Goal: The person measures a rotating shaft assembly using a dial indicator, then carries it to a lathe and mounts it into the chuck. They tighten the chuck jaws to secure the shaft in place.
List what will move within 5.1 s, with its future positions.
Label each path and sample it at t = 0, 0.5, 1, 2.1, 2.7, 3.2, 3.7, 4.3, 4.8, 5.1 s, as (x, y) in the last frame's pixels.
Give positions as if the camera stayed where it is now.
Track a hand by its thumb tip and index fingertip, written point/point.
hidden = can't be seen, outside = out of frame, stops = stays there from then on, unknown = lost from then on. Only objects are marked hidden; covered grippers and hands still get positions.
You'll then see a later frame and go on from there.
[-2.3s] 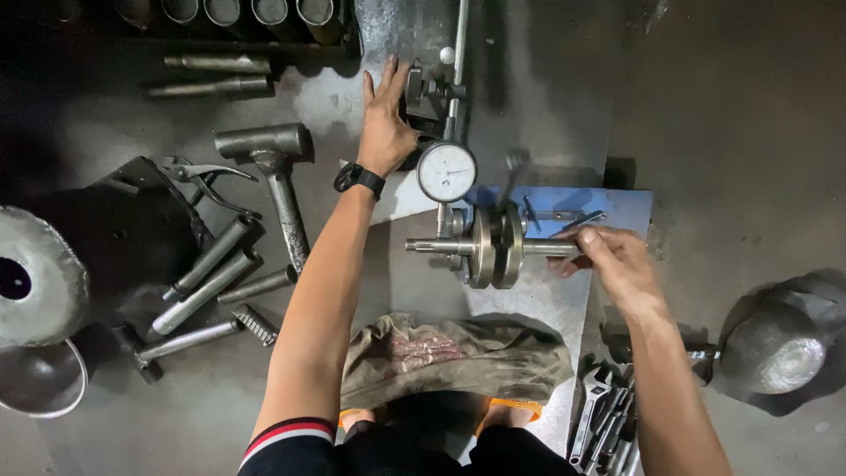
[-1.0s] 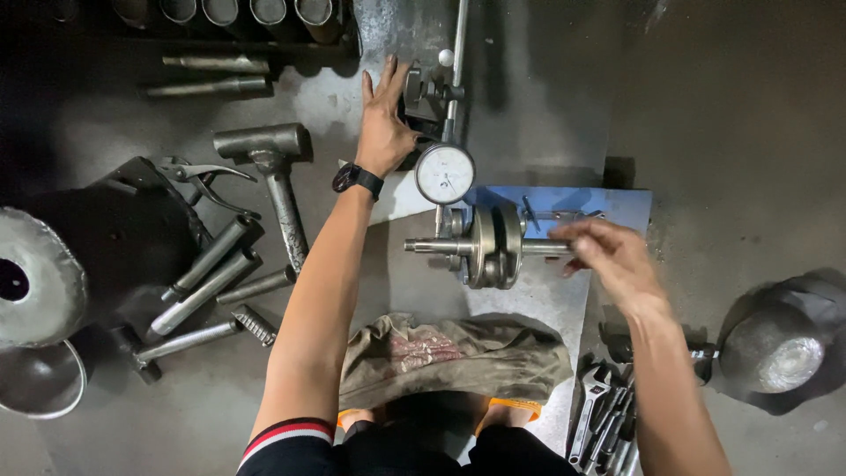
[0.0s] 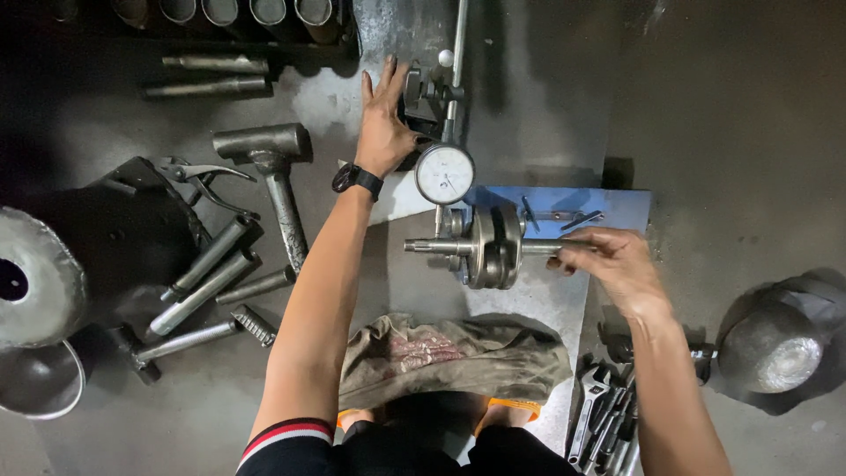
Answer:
steel crankshaft with connecting rod: (494, 246) (494, 245) (493, 245) (496, 245) (489, 232) (534, 368) (734, 369) outside (725, 365) (560, 321)
left hand: (416, 127)/(408, 61) (421, 125)/(406, 62) (411, 130)/(409, 61) (420, 152)/(400, 62) (434, 251)/(439, 253) (554, 332)/(587, 333) (822, 463)/outside (532, 311)/(552, 273) (600, 376)/(616, 329) (483, 327)/(494, 303)
right hand: (563, 258)/(563, 247) (567, 242)/(560, 251) (566, 253)/(558, 231) (567, 247)/(554, 230) (558, 235)/(553, 235) (547, 351)/(501, 319) (712, 386)/(759, 367) outside (706, 392)/(791, 336) (638, 374)/(652, 281)

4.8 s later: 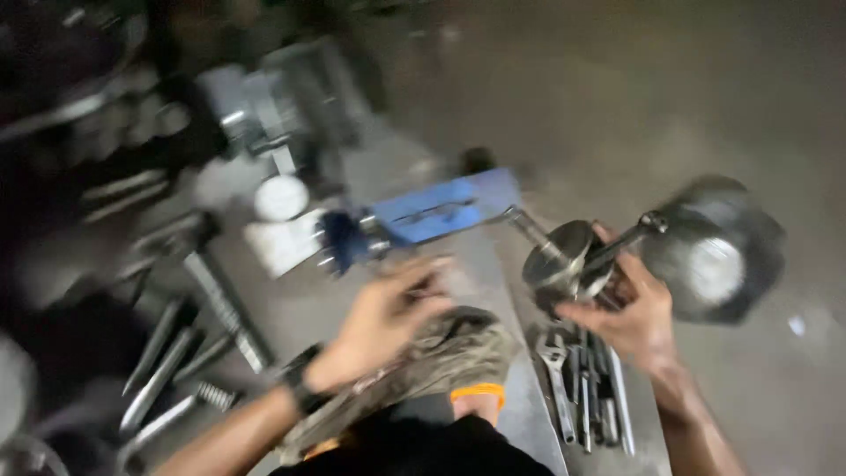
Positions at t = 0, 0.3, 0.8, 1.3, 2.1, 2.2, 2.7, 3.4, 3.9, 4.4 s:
steel crankshaft with connecting rod: (568, 268) (387, 268) (358, 249) (359, 238) (375, 241) stops
left hand: (444, 305)/(447, 264) (318, 291)/(322, 269) (321, 272)/(325, 272) (325, 262)/(327, 256) (354, 275)/(337, 246) stops
right hand: (564, 297)/(603, 224) (466, 291)/(458, 216) (402, 246)/(397, 223) (398, 235)/(394, 213) (430, 218)/(432, 231) (431, 221)/(430, 227) (438, 221)/(434, 229) (435, 218)/(434, 231) (432, 223)/(430, 223) (428, 237)/(423, 217)

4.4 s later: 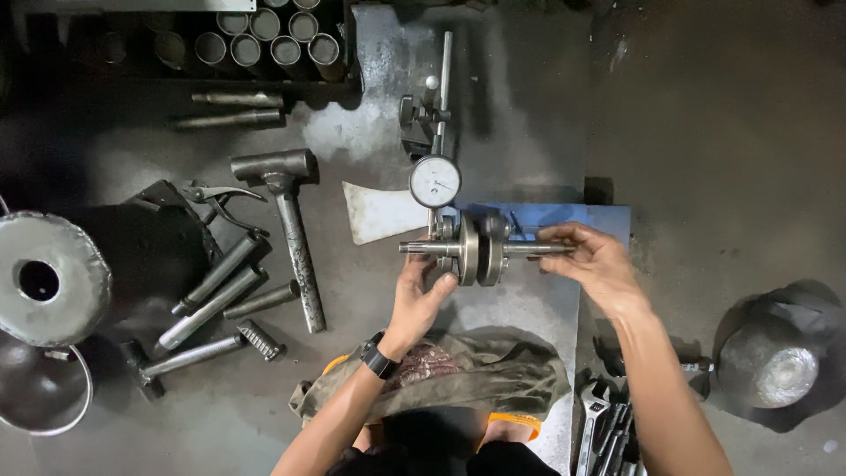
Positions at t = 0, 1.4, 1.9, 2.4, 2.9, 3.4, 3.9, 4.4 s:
left hand: (455, 278)/(442, 239) (419, 157)/(405, 106) (414, 159)/(404, 104) (410, 158)/(404, 104) (403, 159)/(403, 104) (411, 156)/(405, 104) (403, 158)/(405, 104) (398, 158)/(403, 106)
right hand: (544, 262)/(543, 239) (570, 246)/(550, 240) (565, 246)/(544, 251) (552, 264)/(548, 253) (564, 246)/(545, 240) (562, 247)/(547, 267) (550, 270)/(550, 258) (560, 248)/(546, 261)

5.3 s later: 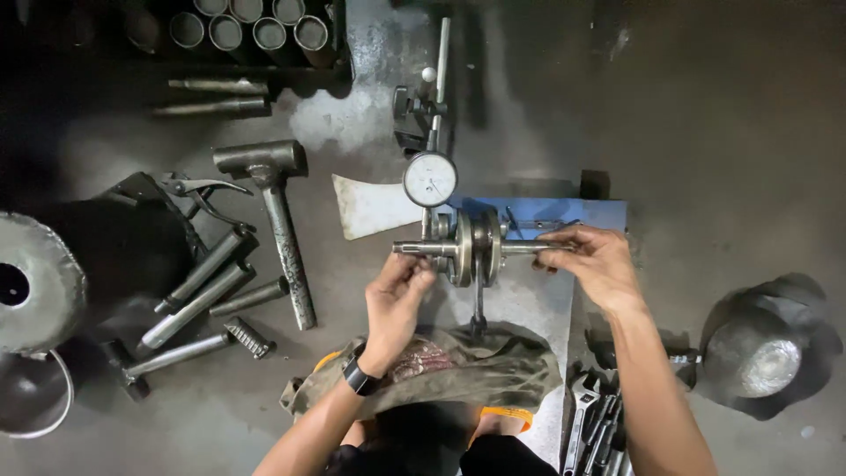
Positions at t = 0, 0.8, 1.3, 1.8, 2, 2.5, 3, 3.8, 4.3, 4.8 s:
steel crankshaft with connecting rod: (476, 247) (553, 353) (737, 372) (824, 364) outside (817, 368) (566, 314) (475, 251) stops
left hand: (430, 274)/(429, 264) (470, 277)/(513, 270) (753, 300)/(740, 281) (790, 435)/(785, 389) (814, 459)/(805, 411) (751, 422)/(743, 382) (482, 321)/(489, 287) (422, 259)/(426, 257) (418, 255)/(415, 241) (445, 281)/(428, 237)
right hand: (546, 256)/(545, 239) (499, 357)/(507, 338) (694, 460)/(764, 301) (788, 358)/outside outside (774, 368)/(838, 360) (620, 349)/(628, 289) (516, 268)/(517, 243) (521, 260)/(521, 226) (543, 247)/(537, 256)

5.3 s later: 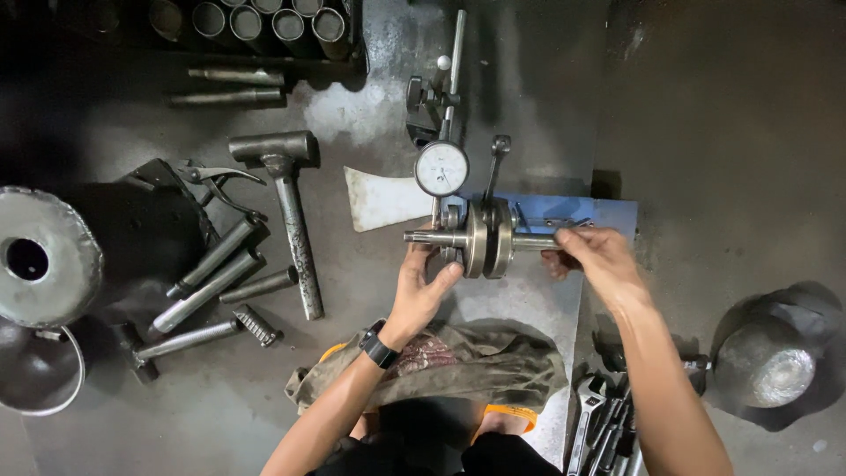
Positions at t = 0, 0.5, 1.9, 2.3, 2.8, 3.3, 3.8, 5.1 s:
steel crankshaft with connecting rod: (488, 239) (486, 238) (490, 247) outside (515, 300) (496, 254) (490, 239) (496, 265)
left hand: (460, 267)/(443, 226) (458, 267)/(440, 226) (417, 274)/(410, 241) (454, 260)/(533, 273) (410, 286)/(433, 245) (425, 258)/(430, 260) (425, 245)/(428, 243) (422, 143)/(399, 82)
right hand: (560, 238)/(550, 242) (552, 255)/(549, 228) (492, 272)/(490, 259) outside (574, 334)/(569, 300) (554, 274)/(548, 249) (535, 255)/(533, 234) (558, 258)/(553, 279)

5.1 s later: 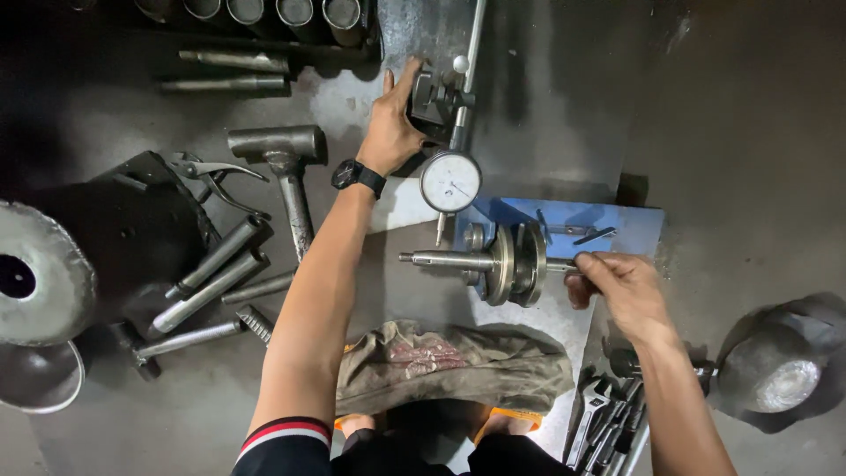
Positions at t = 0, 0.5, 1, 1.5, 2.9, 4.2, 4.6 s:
left hand: (439, 127)/(417, 58) (428, 131)/(417, 62) (435, 134)/(416, 62) (420, 136)/(417, 63) stops
right hand: (582, 261)/(574, 281) (572, 281)/(571, 258) (600, 249)/(576, 278) (574, 278)/(569, 263) (573, 277)/(570, 259) (574, 271)/(564, 266) (569, 284)/(568, 250)

